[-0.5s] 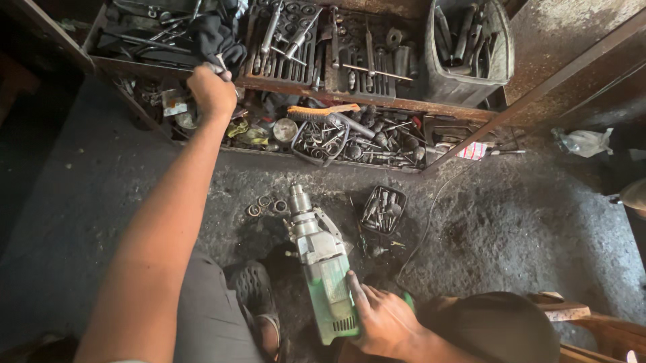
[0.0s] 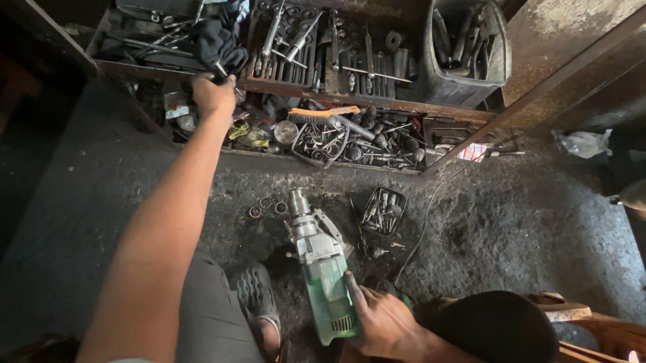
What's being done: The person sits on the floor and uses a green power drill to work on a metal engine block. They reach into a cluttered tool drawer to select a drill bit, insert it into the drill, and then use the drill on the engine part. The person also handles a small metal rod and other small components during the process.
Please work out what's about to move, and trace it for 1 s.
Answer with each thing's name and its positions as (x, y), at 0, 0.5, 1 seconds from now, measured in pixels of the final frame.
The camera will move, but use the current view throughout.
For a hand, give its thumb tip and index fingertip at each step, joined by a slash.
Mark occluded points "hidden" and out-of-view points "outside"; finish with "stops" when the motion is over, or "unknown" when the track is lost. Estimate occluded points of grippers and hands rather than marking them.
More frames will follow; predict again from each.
small metal chuck key: (223, 74) (197, 59) (192, 37)
left hand: (234, 73)/(216, 71) (208, 59)/(199, 62) (215, 47)/(186, 29)

